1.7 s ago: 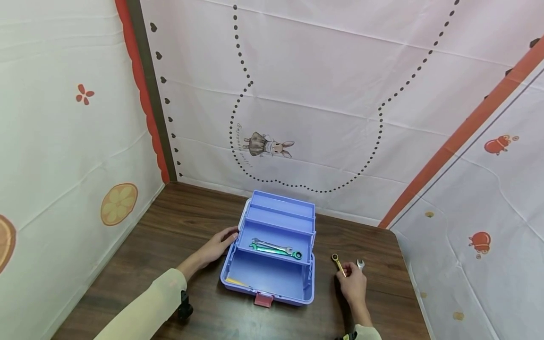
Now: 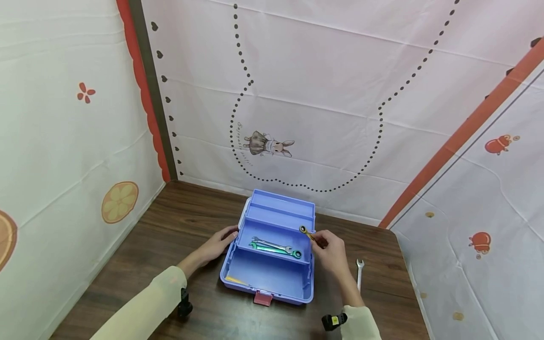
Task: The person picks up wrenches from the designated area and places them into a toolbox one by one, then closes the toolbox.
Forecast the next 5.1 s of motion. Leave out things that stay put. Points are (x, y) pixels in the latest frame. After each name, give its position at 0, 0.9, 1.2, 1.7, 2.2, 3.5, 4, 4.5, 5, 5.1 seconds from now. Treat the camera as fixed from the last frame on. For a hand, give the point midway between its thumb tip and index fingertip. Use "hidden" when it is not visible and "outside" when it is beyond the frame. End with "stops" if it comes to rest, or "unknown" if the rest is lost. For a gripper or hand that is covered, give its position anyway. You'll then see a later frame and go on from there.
gold ratchet wrench: (313, 236) (282, 236) (278, 236) (273, 240) (272, 244) (278, 245) stops
right hand: (308, 241) (275, 238) (271, 238) (266, 242) (264, 244) (278, 242) (307, 247) (337, 255) (355, 268) (357, 270)

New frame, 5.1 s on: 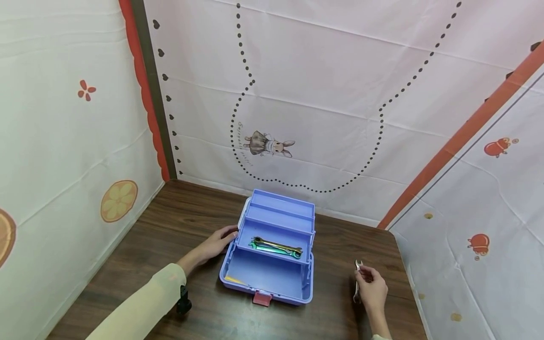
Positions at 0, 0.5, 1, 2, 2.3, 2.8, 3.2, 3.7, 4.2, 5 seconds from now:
silver open-end wrench: (357, 281) (358, 280) (357, 280) (357, 276) (356, 277) (358, 279) (357, 278) (357, 279) (346, 271) (329, 244)
right hand: (356, 271) (357, 276) (357, 277) (356, 279) (354, 280) (354, 281) (355, 282) (354, 281) (343, 273) (324, 245)

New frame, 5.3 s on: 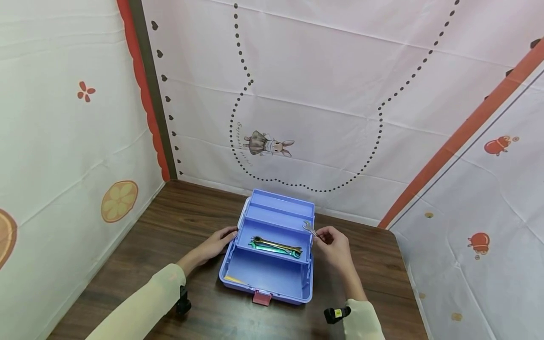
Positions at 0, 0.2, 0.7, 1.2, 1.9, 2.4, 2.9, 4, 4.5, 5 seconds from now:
silver open-end wrench: (319, 236) (310, 236) (294, 235) (279, 237) (271, 245) (270, 246) (269, 248) (274, 253) stops
left hand: (233, 231) (233, 231) (233, 231) (233, 231) (233, 231) (233, 231) (233, 231) (233, 231) (232, 218) (239, 199)
right hand: (313, 238) (305, 236) (288, 236) (274, 239) (266, 246) (265, 247) (265, 247) (272, 240) (298, 225) (324, 225)

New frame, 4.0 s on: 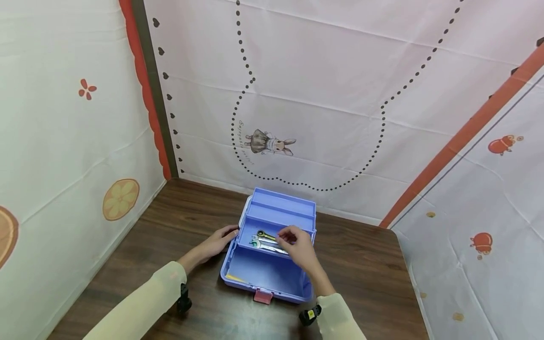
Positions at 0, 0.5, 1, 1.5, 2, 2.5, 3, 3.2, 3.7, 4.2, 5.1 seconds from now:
left hand: (234, 229) (233, 216) (240, 198) (236, 198) (234, 201) (238, 205) (243, 203) (242, 199) (240, 194) (237, 198) (233, 226)
right hand: (274, 238) (300, 224) (325, 224) (333, 231) (325, 227) (314, 221) (315, 221) (315, 220) (319, 220) (322, 225) (321, 251)

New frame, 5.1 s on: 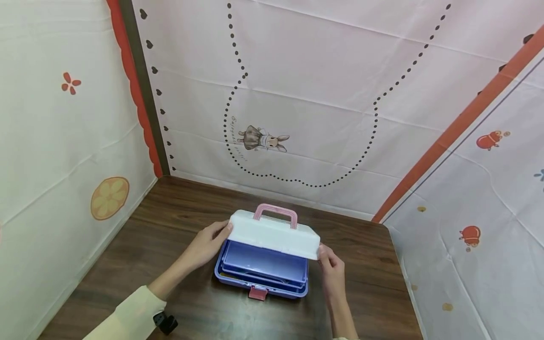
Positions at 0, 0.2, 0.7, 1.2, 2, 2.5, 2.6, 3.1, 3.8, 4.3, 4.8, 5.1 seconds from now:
blue toolbox with white lid: (267, 253) (267, 256) (265, 258) (268, 250) (271, 236) (271, 236) (271, 236) stops
left hand: (227, 224) (227, 233) (226, 245) (231, 239) (236, 227) (232, 221) (233, 221) (234, 222) (235, 218) stops
right hand: (315, 246) (311, 254) (306, 260) (304, 255) (305, 240) (294, 259) (286, 265) (271, 270) stops

